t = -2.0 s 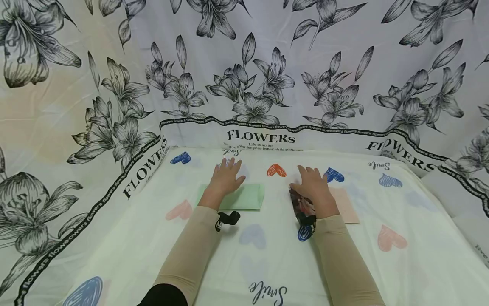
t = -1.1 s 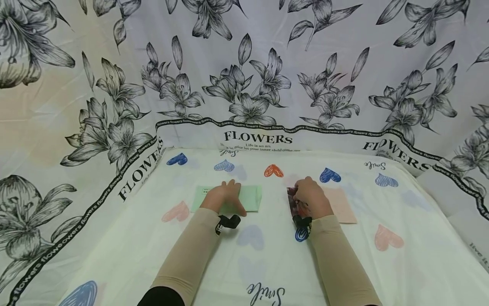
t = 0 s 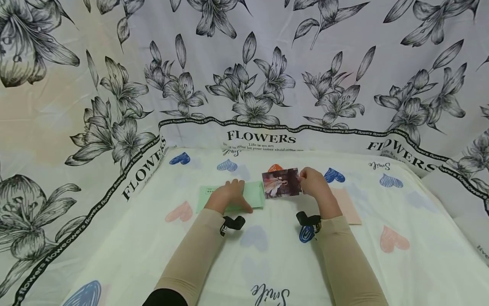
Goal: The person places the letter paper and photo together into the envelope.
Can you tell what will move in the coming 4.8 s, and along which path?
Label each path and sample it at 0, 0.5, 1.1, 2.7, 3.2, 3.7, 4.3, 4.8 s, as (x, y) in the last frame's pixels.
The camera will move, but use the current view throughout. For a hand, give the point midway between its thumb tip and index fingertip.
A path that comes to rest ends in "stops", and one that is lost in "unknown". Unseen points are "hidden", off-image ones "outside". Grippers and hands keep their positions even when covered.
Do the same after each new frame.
dark printed photo: (281, 183) (280, 186) (277, 193) (264, 194) hidden hidden hidden hidden
pink letter paper: (343, 206) (343, 206) (343, 206) (343, 206) (343, 206) (343, 206) (321, 209) (288, 184)
right hand: (296, 180) (293, 182) (287, 190) (277, 188) (274, 182) (327, 186) (321, 196) (303, 173)

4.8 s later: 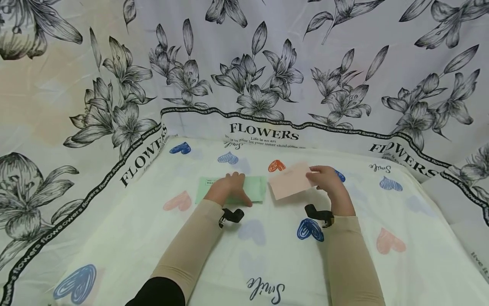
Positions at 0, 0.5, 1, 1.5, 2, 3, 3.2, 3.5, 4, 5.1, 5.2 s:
pink letter paper: (291, 181) (286, 175) (279, 177) (281, 181) (282, 183) (280, 174) (281, 176) (281, 179) (276, 180) (267, 180) (267, 181)
left hand: (242, 192) (242, 187) (241, 184) (241, 185) (243, 187) (243, 179) (243, 179) (245, 182) stops
right hand: (305, 171) (295, 174) (287, 177) (289, 182) (291, 183) (286, 177) (288, 180) (287, 181) (274, 183) (271, 179) (269, 179)

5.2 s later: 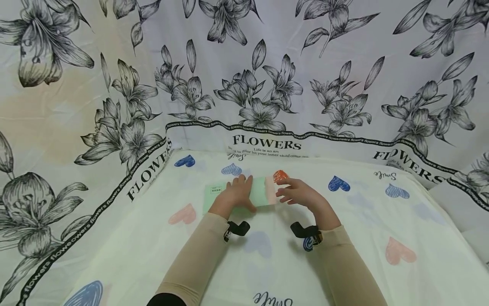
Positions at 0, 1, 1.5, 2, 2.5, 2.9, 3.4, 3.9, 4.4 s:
light green envelope: (236, 195) (239, 194) (240, 192) (244, 192) (246, 193) (247, 193) (250, 195) (247, 199) (246, 203)
left hand: (249, 194) (252, 194) (253, 191) (257, 192) (260, 193) (263, 195) (265, 196) (259, 200) (257, 214)
right hand: (273, 189) (268, 189) (268, 187) (264, 190) (264, 196) (266, 196) (269, 193) (280, 178) (281, 176)

